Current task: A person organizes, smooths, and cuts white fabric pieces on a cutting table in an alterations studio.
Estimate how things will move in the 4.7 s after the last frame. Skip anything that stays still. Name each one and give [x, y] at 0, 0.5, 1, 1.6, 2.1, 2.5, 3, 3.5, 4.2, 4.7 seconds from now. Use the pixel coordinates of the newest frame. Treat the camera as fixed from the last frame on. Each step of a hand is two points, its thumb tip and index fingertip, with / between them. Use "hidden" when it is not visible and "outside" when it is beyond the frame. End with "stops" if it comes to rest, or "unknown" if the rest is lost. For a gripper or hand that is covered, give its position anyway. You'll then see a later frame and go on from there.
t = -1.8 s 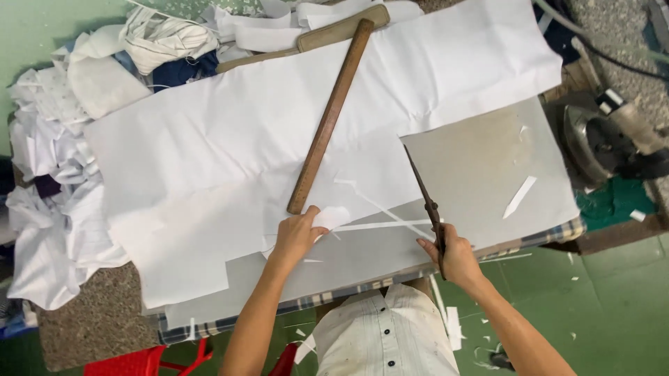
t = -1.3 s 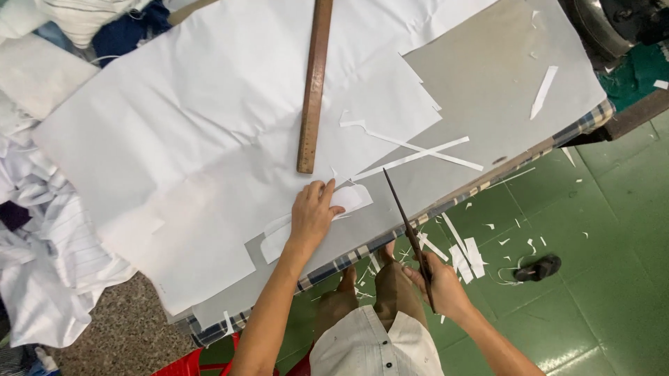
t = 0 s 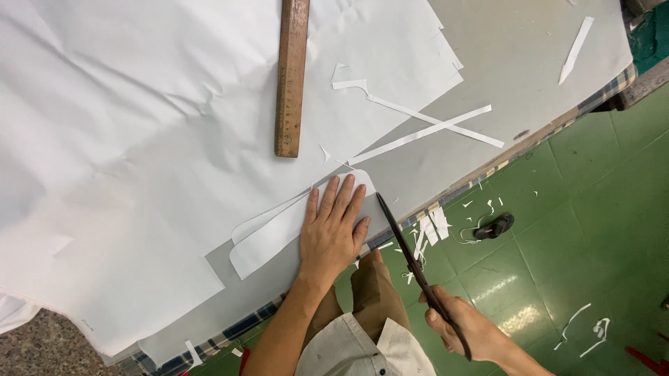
large black tailor's scissors: [416, 269] [405, 257] [405, 256] [406, 257] [459, 231] [533, 110] [540, 15] [535, 27] [447, 22] [449, 93]
dark brown wooden ruler: [292, 63] [292, 63] [292, 63] [292, 63] [292, 63] [292, 63] [292, 63] [292, 63] [58, 105] outside
large white fabric sheet: [178, 115] [178, 115] [178, 115] [178, 115] [178, 115] [178, 115] [178, 115] [178, 115] [178, 115] [266, 20]
white rounded cuff piece: [301, 221] [301, 221] [301, 221] [301, 221] [308, 207] [304, 204] [301, 31] outside stops
left hand: [368, 215]/[364, 185] [368, 216]/[362, 185] [368, 216]/[362, 184] [367, 214]/[362, 184] [319, 218]/[295, 187] [313, 223]/[287, 203] outside outside outside outside
right hand: [427, 312]/[418, 308] [408, 300]/[409, 298] [406, 300]/[408, 296] [409, 298]/[414, 300] [442, 274]/[445, 267] [512, 159]/[525, 136] [534, 74]/[538, 41] [519, 89]/[532, 60] [463, 92]/[462, 51] [448, 162]/[458, 122]

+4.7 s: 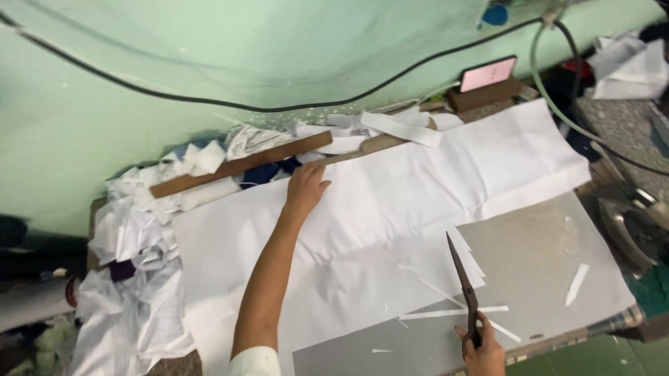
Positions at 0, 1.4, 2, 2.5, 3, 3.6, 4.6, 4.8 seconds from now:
large black tailor's scissors: [468, 292] [516, 234] [436, 188] stops
large white fabric sheet: [366, 225] [376, 296] [367, 304] [372, 309] [365, 368] [359, 278] [338, 341] [351, 340]
left hand: [329, 183]/[322, 173] outside outside outside outside [360, 364]/[342, 323] outside outside
right hand: [471, 342]/[480, 314] [543, 263]/[527, 227] [459, 201]/[445, 187] [468, 350]/[453, 317] outside/[495, 375] [440, 315]/[435, 294] outside outside

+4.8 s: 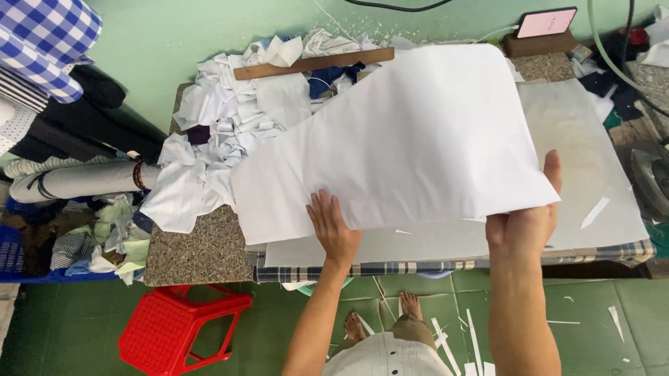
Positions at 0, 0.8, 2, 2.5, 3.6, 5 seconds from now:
large white fabric sheet: [397, 151] [441, 146] outside [423, 287] hidden hidden
light wooden ruler: [434, 113] [434, 113] [434, 113] [434, 113] [434, 113] [428, 182]
left hand: [359, 207]/[334, 199] [356, 202]/[339, 189] outside [402, 278]/[393, 276] [440, 162]/[431, 142] [376, 176]/[379, 173]
right hand: [516, 171]/[555, 159] [555, 176]/[578, 162] outside [506, 256]/[502, 248] [496, 107]/[490, 99] [472, 178]/[473, 185]

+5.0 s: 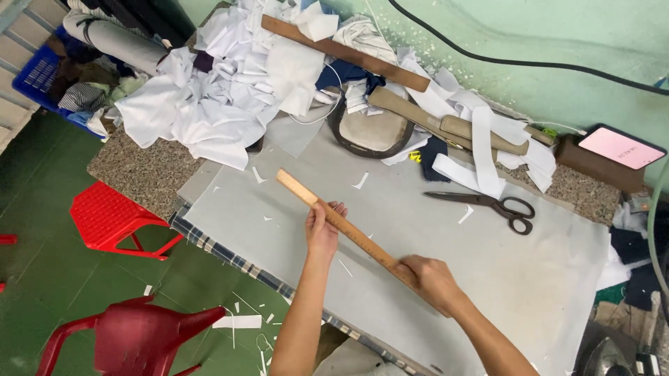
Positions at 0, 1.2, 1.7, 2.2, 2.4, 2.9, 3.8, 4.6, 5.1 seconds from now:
light wooden ruler: [363, 241] [262, 249] [290, 228] outside [404, 333] [412, 257] [359, 114] stops
steam iron: [606, 360] [606, 360] [606, 360] [606, 360] [606, 360] [606, 360] outside [361, 272] [378, 297]
left hand: [315, 204]/[325, 202] [294, 278]/[279, 257] [245, 249]/[240, 225] [337, 273]/[345, 247] [335, 271]/[345, 246] [429, 285]/[432, 288] [373, 116]/[362, 119] [247, 210]/[239, 189] [247, 204]/[233, 188]
right hand: [401, 267]/[400, 272] [327, 295]/[317, 286] [293, 302]/[299, 292] outside [355, 374]/[376, 366] [448, 375]/[476, 361] outside [353, 261]/[362, 255] [380, 298]/[377, 287]

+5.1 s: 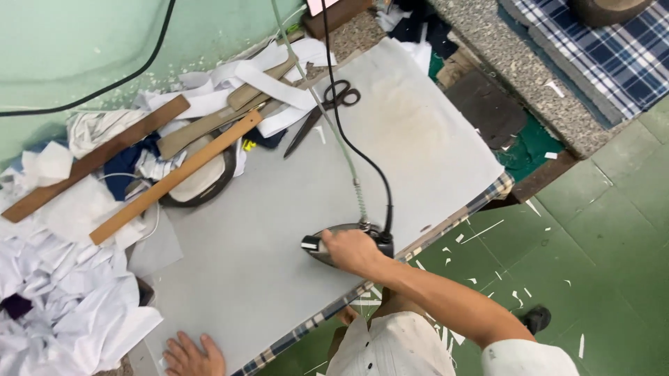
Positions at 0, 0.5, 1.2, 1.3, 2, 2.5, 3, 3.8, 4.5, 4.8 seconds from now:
white rounded cuff piece: [274, 86] [274, 86] [274, 86] [274, 86] [274, 86] [274, 86] [274, 86] [261, 82] [290, 175] [281, 160]
white rounded cuff piece: hidden hidden hidden hidden hidden hidden hidden [235, 48] [235, 48] [241, 66]
steam iron: [347, 247] [510, 153] [490, 106] stops
long white collar strip: [283, 117] [283, 117] [283, 117] [283, 117] [283, 117] [283, 111] [291, 191] [311, 186] stops
left hand: [200, 329]/[176, 335] [369, 171]/[347, 153] [251, 258]/[222, 254] [220, 280]/[189, 281] [187, 329]/[161, 332] [288, 189]/[297, 188] [247, 194]/[257, 184] [244, 187]/[238, 180] [265, 191]/[251, 191] [265, 163]/[252, 156]
right hand: [344, 247]/[335, 244] [500, 140]/[513, 127] [424, 146]/[426, 120] [392, 192]/[387, 169] [351, 184]/[348, 169] [273, 133]/[256, 106] [329, 196]/[309, 174] [276, 99]/[284, 83] [268, 65]/[262, 57] [249, 86]/[236, 64]

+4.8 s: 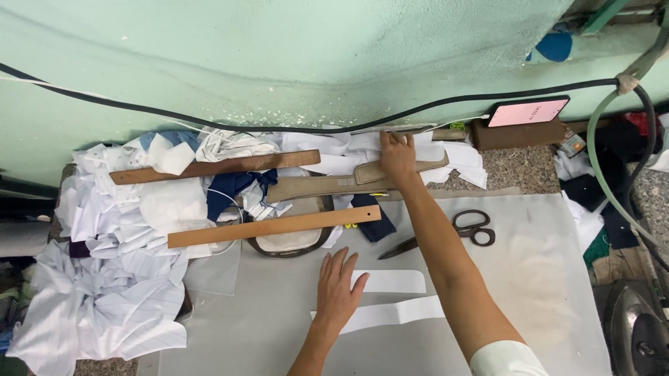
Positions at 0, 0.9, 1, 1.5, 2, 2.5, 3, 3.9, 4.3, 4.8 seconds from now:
white rounded cuff piece: [389, 140] [382, 288] [380, 280] [376, 276] stops
long white collar strip: hidden hidden hidden [391, 147] [402, 160] [448, 195] [438, 323] [450, 340] [374, 339] [397, 324]
tan fabric cuff: [397, 167] [397, 167] [397, 167] [398, 166] [408, 235] stops
left hand: [367, 274]/[356, 255] [356, 310]/[355, 298] [348, 292]/[347, 280] [365, 270]/[362, 257] [365, 275]/[363, 263] [372, 292]/[364, 274] [361, 352]/[361, 345] outside/[367, 341] [328, 290]/[328, 285] [304, 324]/[283, 316]
right hand: [382, 157]/[384, 131] [412, 284]/[414, 282] [417, 289]/[421, 290] [398, 175]/[387, 151] [436, 179]/[418, 158] [436, 229]/[456, 230] [460, 309]/[453, 302] [482, 316]/[477, 311] outside [411, 197]/[411, 190]

